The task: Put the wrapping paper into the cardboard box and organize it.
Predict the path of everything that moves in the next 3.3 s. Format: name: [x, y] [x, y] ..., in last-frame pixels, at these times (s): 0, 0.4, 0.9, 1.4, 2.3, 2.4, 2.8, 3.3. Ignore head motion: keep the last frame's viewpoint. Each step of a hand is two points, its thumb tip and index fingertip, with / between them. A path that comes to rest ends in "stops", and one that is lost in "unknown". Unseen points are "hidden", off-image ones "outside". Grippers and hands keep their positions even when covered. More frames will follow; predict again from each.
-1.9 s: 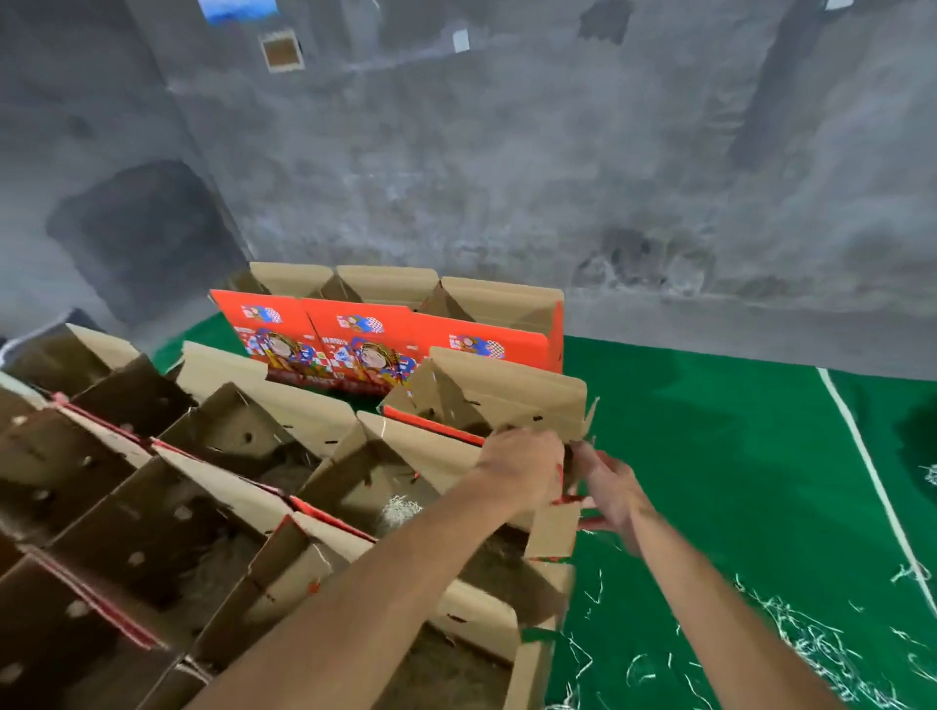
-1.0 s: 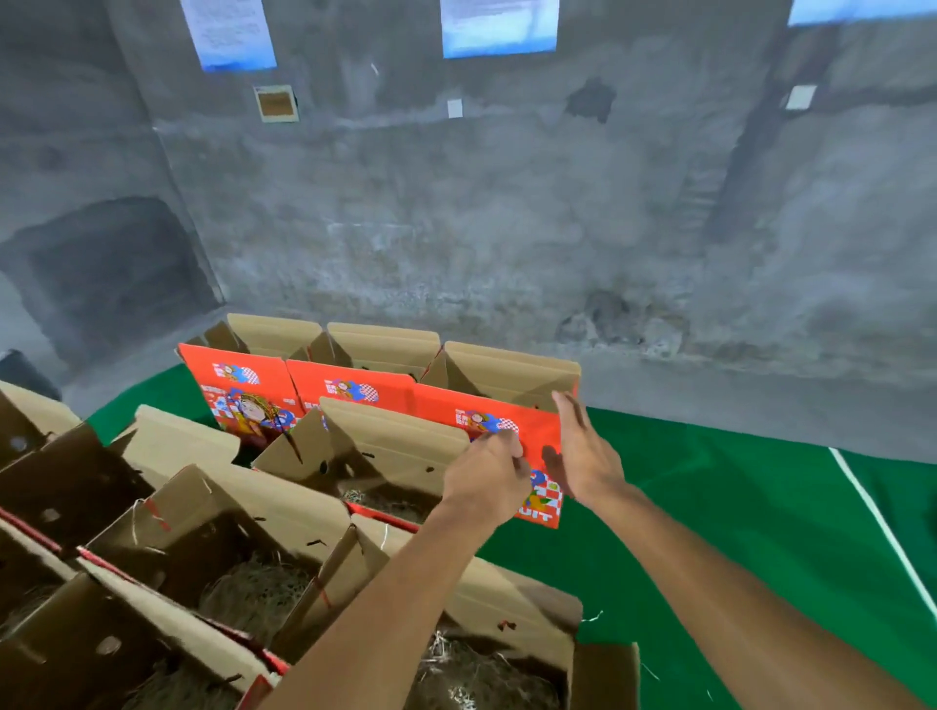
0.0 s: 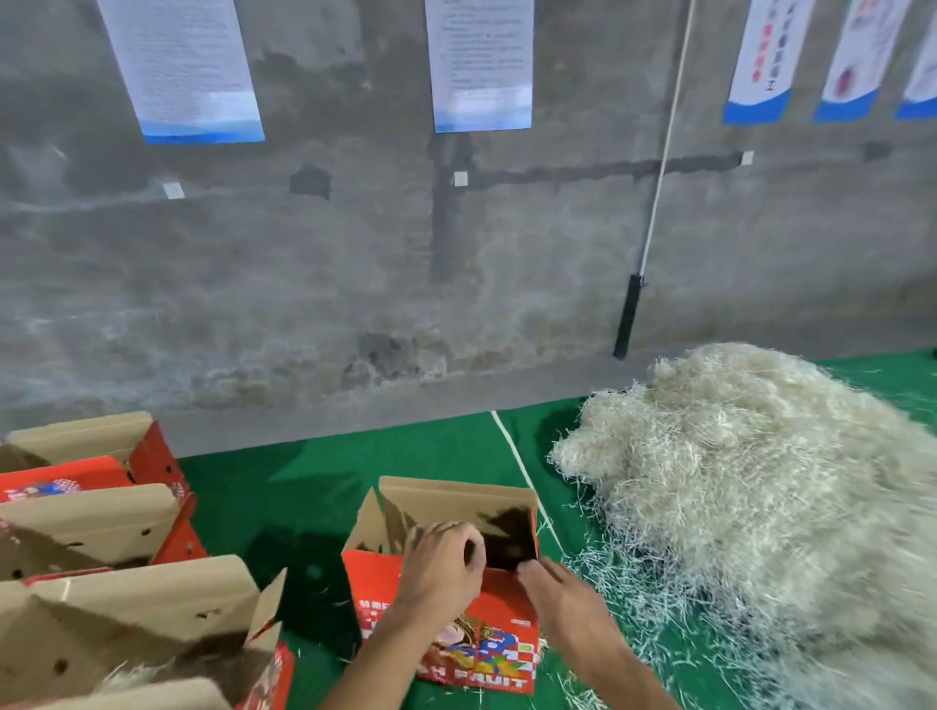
red cardboard fruit box: [444, 583] [575, 663] [570, 681] [556, 676] [539, 659] [539, 651] outside outside
left hand: [485, 540]/[488, 541] [619, 618]/[596, 672] [625, 683]/outside [624, 703]/outside outside outside/[599, 707] outside [737, 639]/[729, 599]
right hand: [521, 585]/[517, 578] [668, 653]/[667, 675] [615, 634]/[614, 587] [643, 645]/[651, 586] [624, 641]/[608, 606] [629, 635]/[612, 613] [623, 664]/[616, 678] [752, 575]/[732, 571]

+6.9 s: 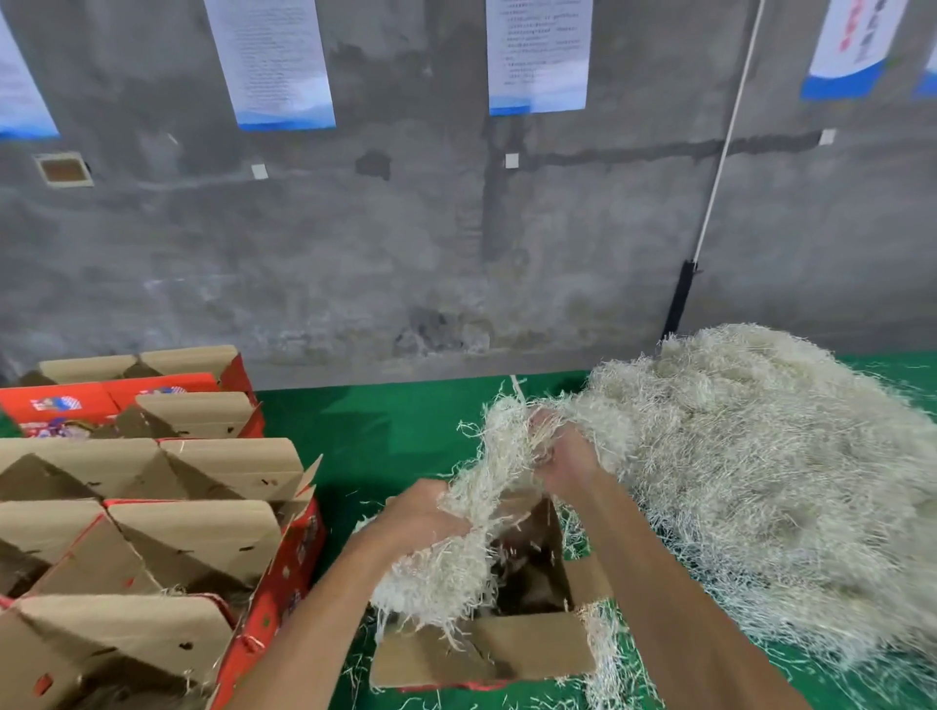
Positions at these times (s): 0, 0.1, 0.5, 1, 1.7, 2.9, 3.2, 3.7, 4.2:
bunch of shredded wrapping paper: [468, 512] [466, 498] [509, 448] [456, 421] [550, 424] [637, 438] [593, 461] [499, 511] [480, 524]
left hand: [473, 527]/[454, 486] [460, 505]/[440, 463] [466, 412]/[437, 414] [427, 392]/[404, 381] [532, 392]/[523, 405] [600, 412]/[604, 418] [532, 443]/[536, 436] [433, 474]/[422, 489] [403, 473]/[404, 492]

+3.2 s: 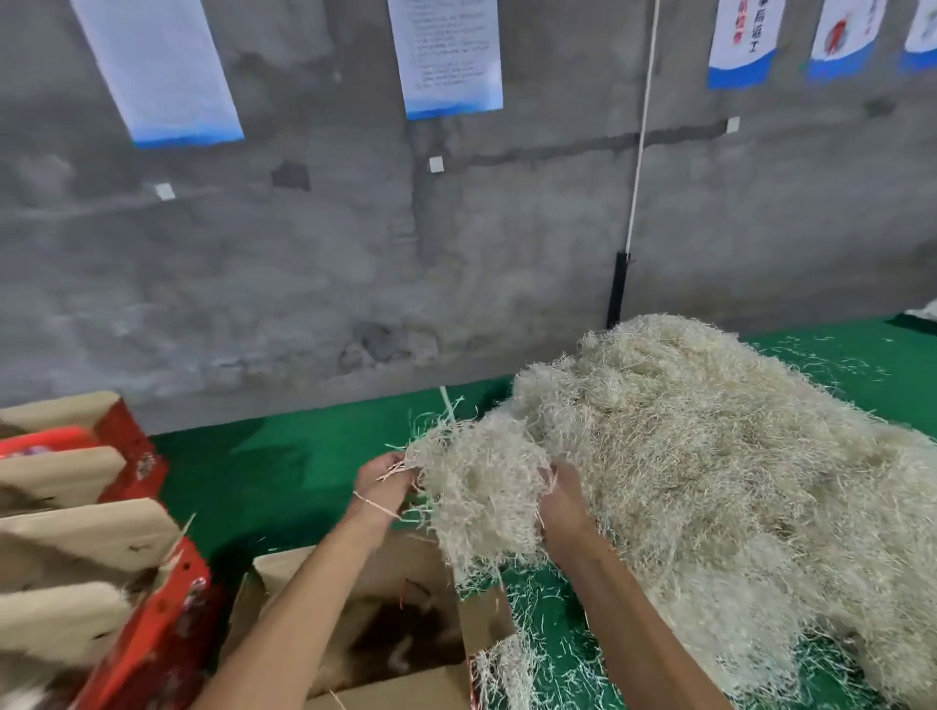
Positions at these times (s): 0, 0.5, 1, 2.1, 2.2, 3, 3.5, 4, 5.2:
bunch of shredded wrapping paper: [476, 490] [369, 564] [335, 588] [347, 572] [348, 593] [323, 573] [316, 584] [303, 577] [288, 617]
left hand: [413, 477]/[416, 468] [290, 530]/[288, 545] [247, 536]/[263, 554] [332, 526]/[345, 533] [316, 526]/[309, 550] [275, 503]/[317, 526] [281, 533]/[330, 517] [298, 522]/[322, 505] [250, 474]/[251, 529]
right hand: [548, 500]/[524, 469] [431, 506]/[470, 510] [422, 507]/[433, 561] [357, 513]/[344, 534] [381, 515]/[368, 534] [385, 488]/[378, 523] [364, 511]/[367, 544] [325, 516]/[332, 560] [338, 557]/[335, 522]

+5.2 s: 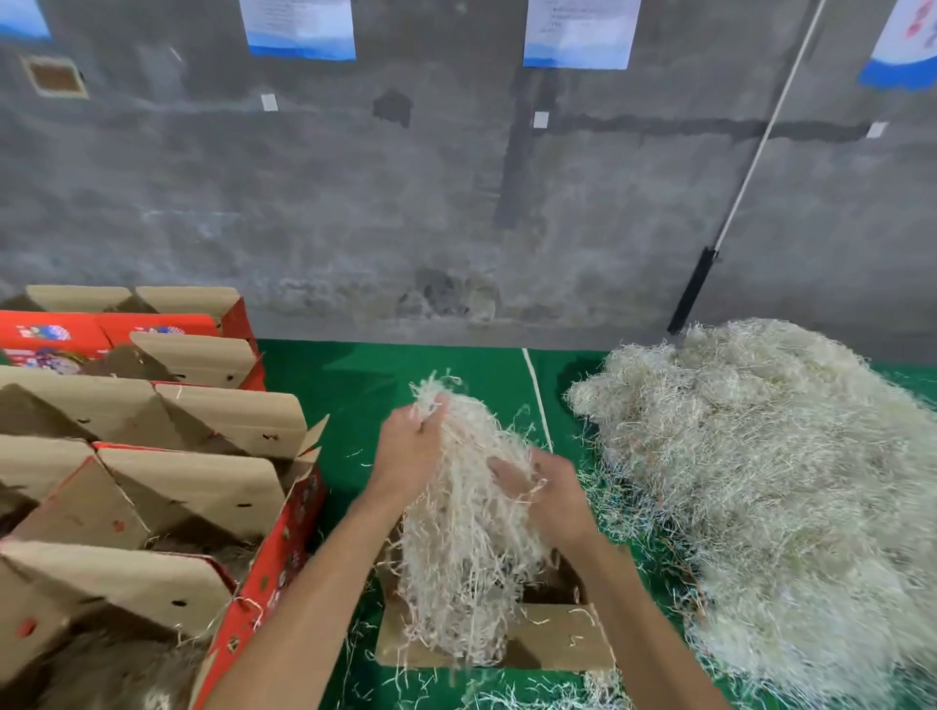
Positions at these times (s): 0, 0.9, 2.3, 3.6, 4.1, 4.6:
bunch of shredded wrapping paper: [466, 527] [511, 443] [497, 476] [483, 485] [510, 458] [494, 479]
left hand: [450, 391]/[438, 441] [391, 428]/[402, 445] [437, 429]/[412, 437] [406, 418]/[376, 419] [489, 504]/[482, 494] [506, 450]/[502, 445]
right hand: [505, 485]/[501, 452] [634, 420]/[619, 410] [587, 426]/[584, 418] [552, 485]/[539, 462] [557, 456]/[536, 453] [525, 483]/[493, 502]

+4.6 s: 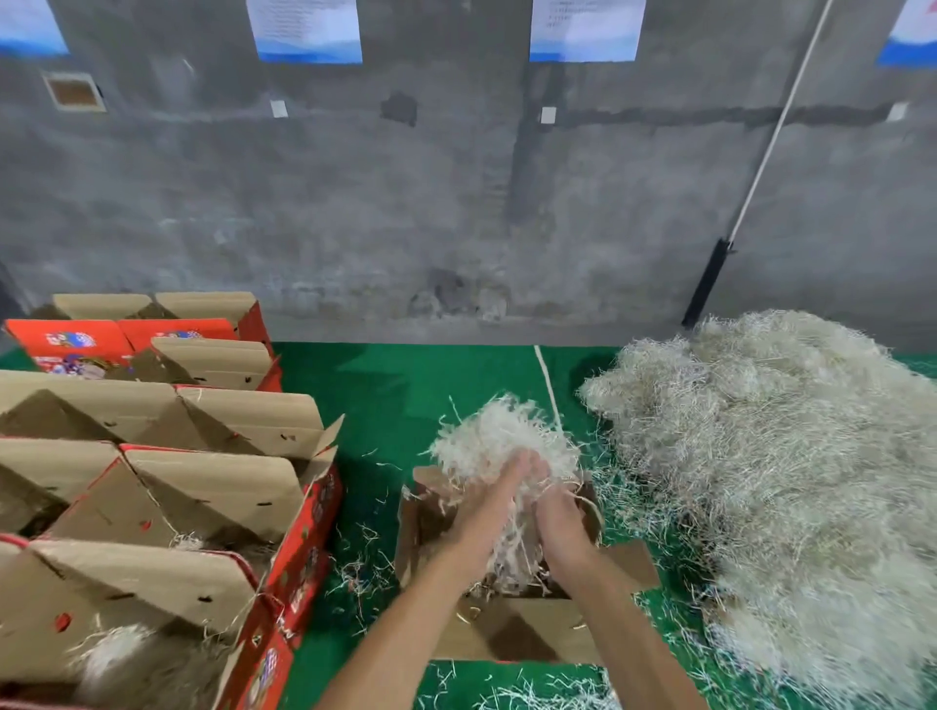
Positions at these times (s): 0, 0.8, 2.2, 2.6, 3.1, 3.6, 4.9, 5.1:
bunch of shredded wrapping paper: [508, 476] [512, 484] [515, 547] [512, 550] [505, 580] stops
left hand: [520, 446]/[515, 442] [447, 445]/[450, 459] [442, 522]/[448, 494] [500, 565]/[508, 567] [464, 581]/[473, 583] [477, 572]/[491, 556] [458, 587]/[457, 580] [461, 586]/[458, 576]
right hand: [539, 480]/[508, 499] [603, 457]/[597, 461] [575, 504]/[574, 489] [532, 542]/[526, 545] [519, 568]/[522, 564] [517, 585]/[523, 572] [519, 597]/[523, 580] [540, 586]/[536, 571]

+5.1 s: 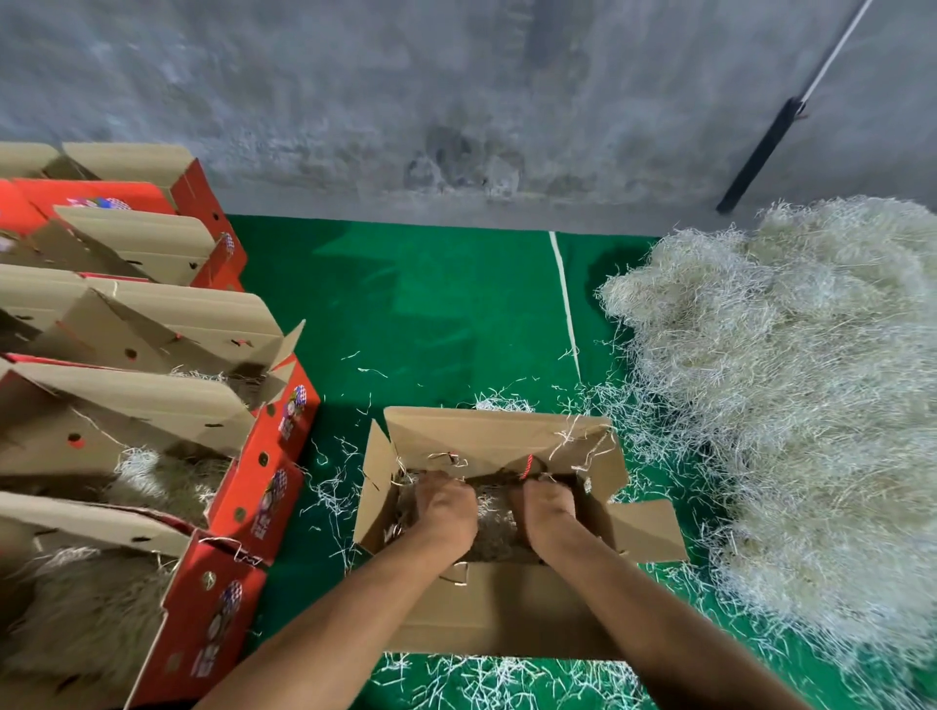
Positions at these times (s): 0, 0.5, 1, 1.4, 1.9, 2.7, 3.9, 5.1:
red cardboard fruit box: [501, 527] [501, 527] [501, 527] [501, 527] [495, 540] [460, 428] [251, 292] [182, 259]
bunch of shredded wrapping paper: [495, 520] [491, 513] [508, 537] stops
left hand: [446, 518]/[444, 505] [466, 536]/[460, 527] [502, 495]/[515, 492] [567, 539]/[557, 505] outside/[561, 594] [480, 411]/[493, 406] [270, 284]/[285, 291] [162, 172]/[171, 173]
right hand: [535, 519]/[531, 501] [494, 542]/[501, 524] [541, 469]/[537, 447] [603, 457]/[630, 408] [601, 483]/[617, 496] [555, 441]/[551, 451] [332, 284]/[331, 297] [162, 161]/[172, 148]

